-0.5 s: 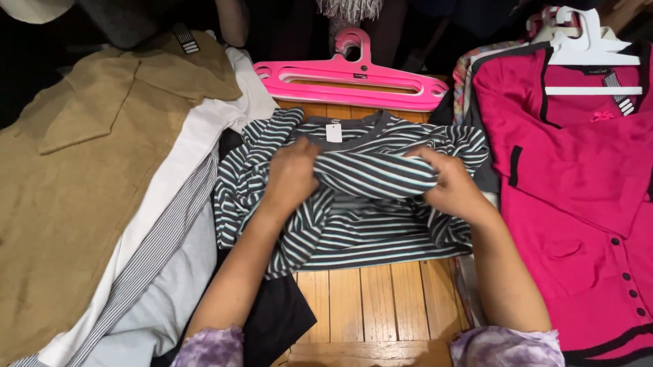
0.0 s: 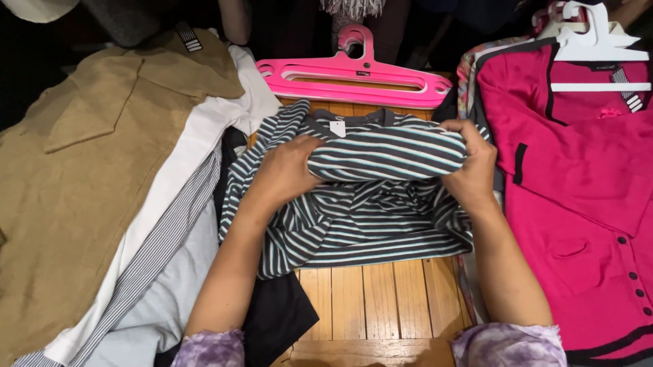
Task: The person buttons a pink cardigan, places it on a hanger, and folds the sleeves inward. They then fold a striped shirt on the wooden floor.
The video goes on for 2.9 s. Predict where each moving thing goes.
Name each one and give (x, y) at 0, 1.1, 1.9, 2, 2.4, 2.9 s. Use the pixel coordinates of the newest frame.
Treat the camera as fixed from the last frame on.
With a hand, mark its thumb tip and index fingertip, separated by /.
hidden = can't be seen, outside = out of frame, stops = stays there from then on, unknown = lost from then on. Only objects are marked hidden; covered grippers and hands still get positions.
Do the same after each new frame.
dark and white striped shirt: (357, 192) (355, 198) (369, 203) (368, 206) (356, 203) (384, 212)
left hand: (321, 176)/(328, 148) (340, 181)/(348, 161) (379, 208)/(382, 176) (375, 237)/(386, 214) (308, 164)/(287, 149) (365, 244)/(361, 222)
right hand: (432, 148)/(438, 129) (397, 211)/(379, 190) (410, 177)/(401, 158) (407, 196)/(404, 181) (412, 203)/(410, 183) (446, 146)/(445, 140)

